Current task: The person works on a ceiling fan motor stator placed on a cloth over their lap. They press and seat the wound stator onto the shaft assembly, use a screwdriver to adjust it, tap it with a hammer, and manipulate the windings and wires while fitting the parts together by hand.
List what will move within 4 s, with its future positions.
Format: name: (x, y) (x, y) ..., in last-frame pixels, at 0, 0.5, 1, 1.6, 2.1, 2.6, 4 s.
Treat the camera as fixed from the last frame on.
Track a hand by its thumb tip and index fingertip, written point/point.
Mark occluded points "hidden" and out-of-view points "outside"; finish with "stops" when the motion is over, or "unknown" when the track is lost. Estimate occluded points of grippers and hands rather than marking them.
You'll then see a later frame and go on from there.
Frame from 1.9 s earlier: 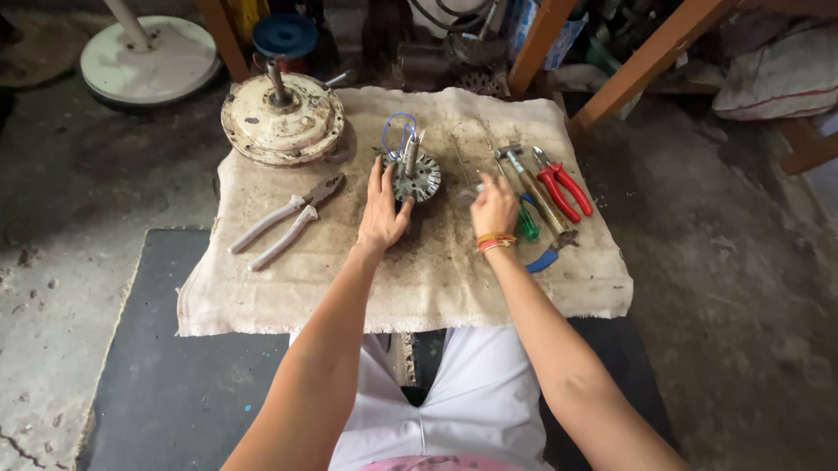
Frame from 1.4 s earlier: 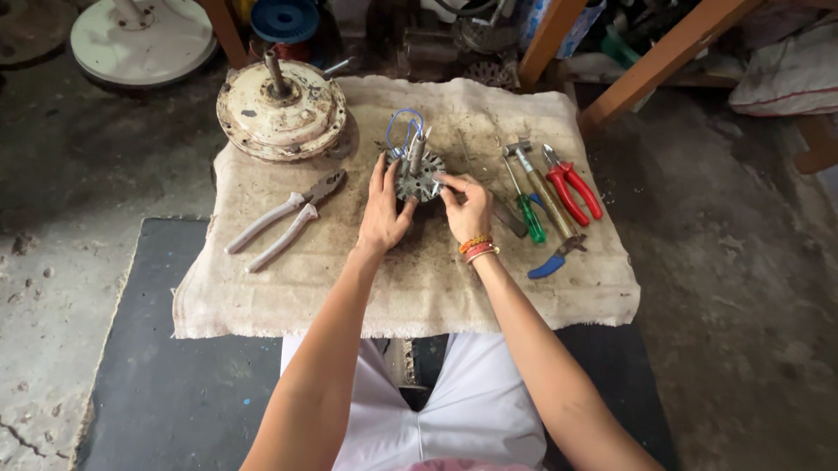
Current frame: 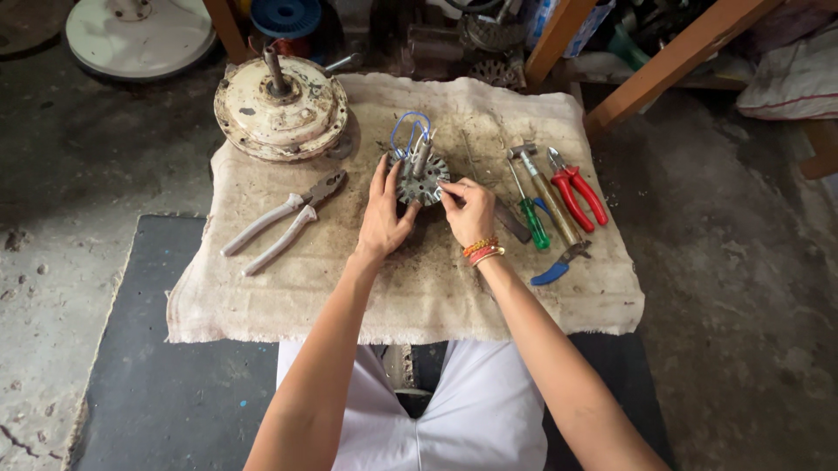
fan motor stator with shaft and wires: (420, 179) (421, 179) (418, 178) (410, 171) (427, 170) (436, 196) (433, 184)
green-handled screwdriver: (528, 209) (528, 209) (528, 209) (528, 209) (518, 202) (518, 202) (474, 184)
left hand: (416, 204)/(395, 161) (417, 205)/(394, 162) (415, 201)/(391, 160) (411, 189)/(379, 148) (441, 143)/(430, 123) (434, 156)/(442, 158) (422, 187)/(429, 149)
right hand: (443, 192)/(441, 181) (441, 195)/(440, 187) (437, 208)/(432, 185) (526, 195)/(540, 176) (506, 206)/(519, 200) (508, 211)/(519, 203) (470, 189)/(471, 170)

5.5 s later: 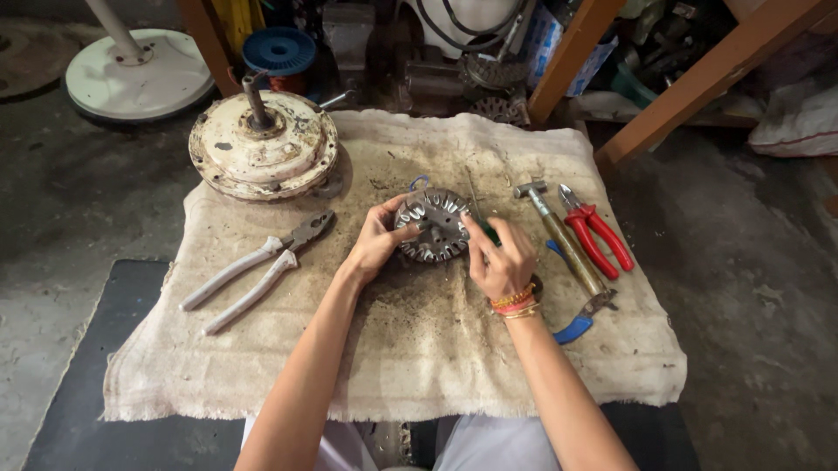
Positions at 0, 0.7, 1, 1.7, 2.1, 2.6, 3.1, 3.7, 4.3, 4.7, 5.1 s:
green-handled screwdriver: (482, 228) (473, 233) (474, 229) (471, 229) (472, 229) (482, 225) (494, 219) (494, 219) (494, 220) (496, 221) (518, 222)
left hand: (420, 229)/(423, 197) (416, 230)/(416, 196) (417, 230)/(418, 198) (413, 229)/(415, 197) (411, 229)/(414, 197) (412, 225)/(414, 195) (419, 225)/(422, 203) (420, 222)/(423, 199) (422, 225)/(423, 196) (422, 225)/(424, 194) (399, 231)/(398, 206)
right hand: (473, 234)/(464, 215) (470, 238)/(457, 217) (470, 239)/(456, 218) (468, 239)/(452, 219) (469, 237)/(458, 218) (474, 233)/(467, 213) (486, 235)/(476, 210) (485, 236)/(474, 211) (484, 236)/(474, 211) (486, 232)/(478, 210) (499, 231)/(497, 209)

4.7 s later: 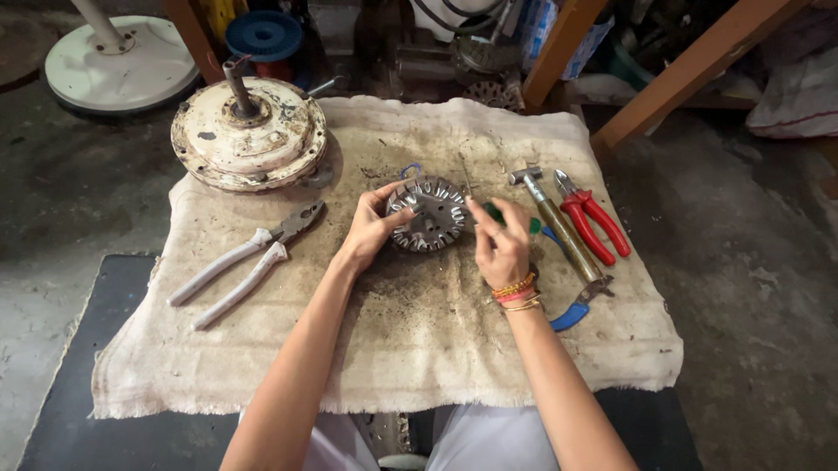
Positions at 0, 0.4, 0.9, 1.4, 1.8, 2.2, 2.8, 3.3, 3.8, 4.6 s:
fan motor stator with shaft and wires: (426, 215) (417, 215) stops
green-handled screwdriver: (487, 208) (511, 208) (494, 212) (528, 199) (498, 206) stops
small hammer: (559, 225) (559, 225) (559, 225) (559, 225) (547, 205) (519, 171) (447, 214) (455, 216) (452, 221) (509, 216)
left hand: (416, 214)/(418, 182) (394, 220)/(392, 195) (408, 210)/(410, 190) (405, 208)/(407, 199) (410, 209)/(413, 192) (412, 209)/(416, 191) (412, 209)/(417, 193) (410, 209)/(414, 191) (410, 209)/(415, 193) (397, 167)/(405, 181)
right hand: (481, 220)/(473, 198) (494, 218)/(492, 196) (474, 230)/(466, 206) (540, 217)/(557, 191) (551, 221)/(564, 209) (529, 195)/(554, 183) (490, 234)/(486, 216) (489, 235)/(483, 215) (491, 239)/(484, 217) (505, 221)/(515, 205)

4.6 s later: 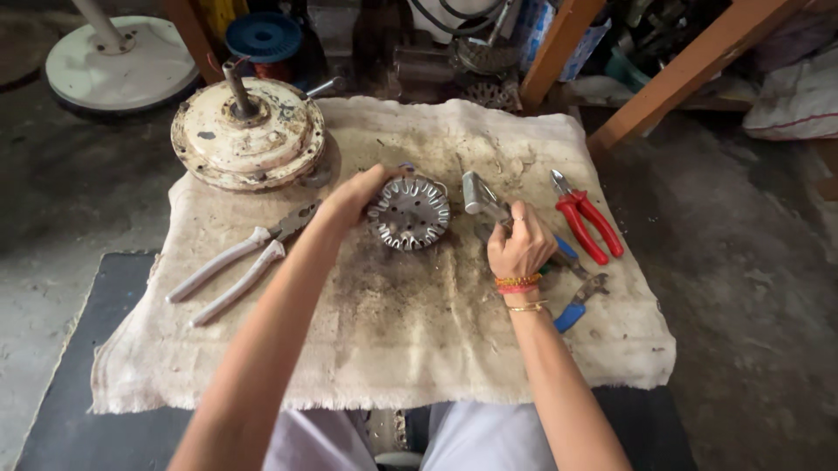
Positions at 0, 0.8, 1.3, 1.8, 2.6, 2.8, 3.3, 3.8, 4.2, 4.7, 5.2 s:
fan motor stator with shaft and wires: (410, 212) (413, 206) (414, 208) (418, 204) (418, 202) (419, 203) (421, 198) (414, 200) (414, 203) stops
small hammer: (498, 213) (508, 215) (499, 215) (481, 223) (476, 225) (488, 216) (474, 202) (476, 197) (472, 203) (471, 191) (467, 186)
left hand: (395, 168)/(403, 182) (405, 188)/(402, 171) (426, 238)/(408, 177) (435, 237)/(383, 160) (435, 236)/(385, 158) (435, 236)/(383, 160) (423, 227)/(375, 154) (419, 229)/(387, 173) (412, 239)/(389, 172) stops
right hand: (502, 221)/(512, 205) (497, 215)/(508, 196) (490, 232)/(498, 200) (485, 236)/(486, 202) (483, 236)/(481, 202) (491, 229)/(496, 196) (475, 214)/(479, 184) (477, 209)/(481, 178) (476, 212)/(475, 181) (477, 203)/(477, 174) (470, 195)/(467, 165)

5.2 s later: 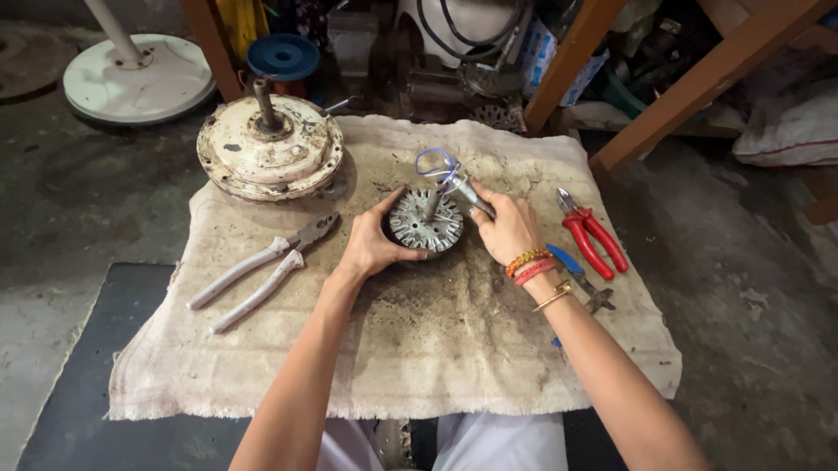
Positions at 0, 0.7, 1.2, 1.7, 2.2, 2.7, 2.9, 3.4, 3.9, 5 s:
fan motor stator with shaft and wires: (426, 220) (426, 219) (426, 219) (425, 220) (422, 217) (426, 218) (422, 221) (421, 209) (421, 208) (401, 201)
small hammer: (478, 201) (462, 207) (463, 205) (474, 203) (562, 238) stops
dark flat metal file: hidden hidden (504, 260) (504, 260) (504, 260) (491, 245) (443, 211) (462, 192) (453, 213) (458, 198)
left hand: (423, 255)/(399, 187) (427, 256)/(389, 179) (425, 256)/(387, 180) (426, 255)/(391, 182) (424, 252)/(398, 186) (438, 252)/(408, 185) (435, 257)/(399, 182) (424, 243)/(385, 153) (429, 247)/(413, 161) (415, 220)/(388, 163)
right hand: (475, 212)/(473, 183) (461, 212)/(458, 192) (460, 216)/(453, 194) (471, 215)/(458, 188) (517, 247)/(515, 230) (490, 242)/(487, 225) (451, 224)/(439, 200) (453, 203)/(441, 180) (453, 224)/(453, 199) (442, 220)/(437, 193)

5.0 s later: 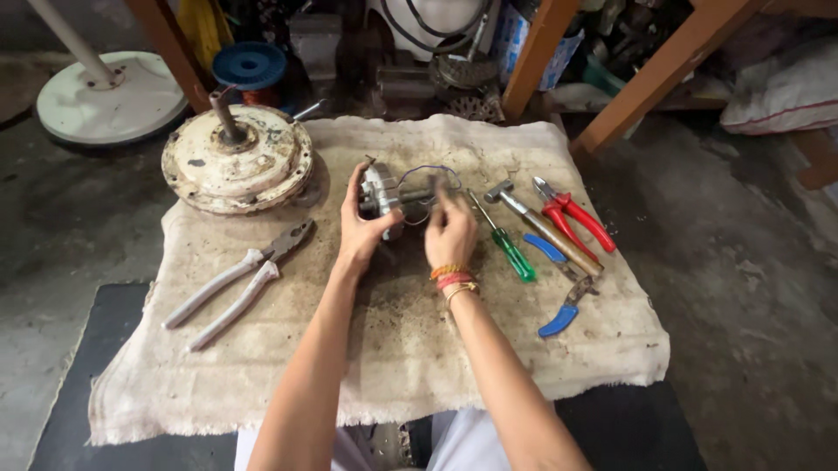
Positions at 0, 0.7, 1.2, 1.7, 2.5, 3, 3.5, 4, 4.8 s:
dark flat metal file: (437, 194) (431, 196) (431, 194) (432, 195) (415, 202) (407, 203) (407, 200) (408, 200) (451, 194)
right hand: (427, 216)/(420, 190) (424, 216)/(418, 180) (426, 212)/(426, 177) (430, 211)/(429, 176) (427, 213)/(423, 177) (424, 216)/(416, 182) (423, 212)/(417, 181) (426, 213)/(421, 180) (439, 210)/(437, 177)

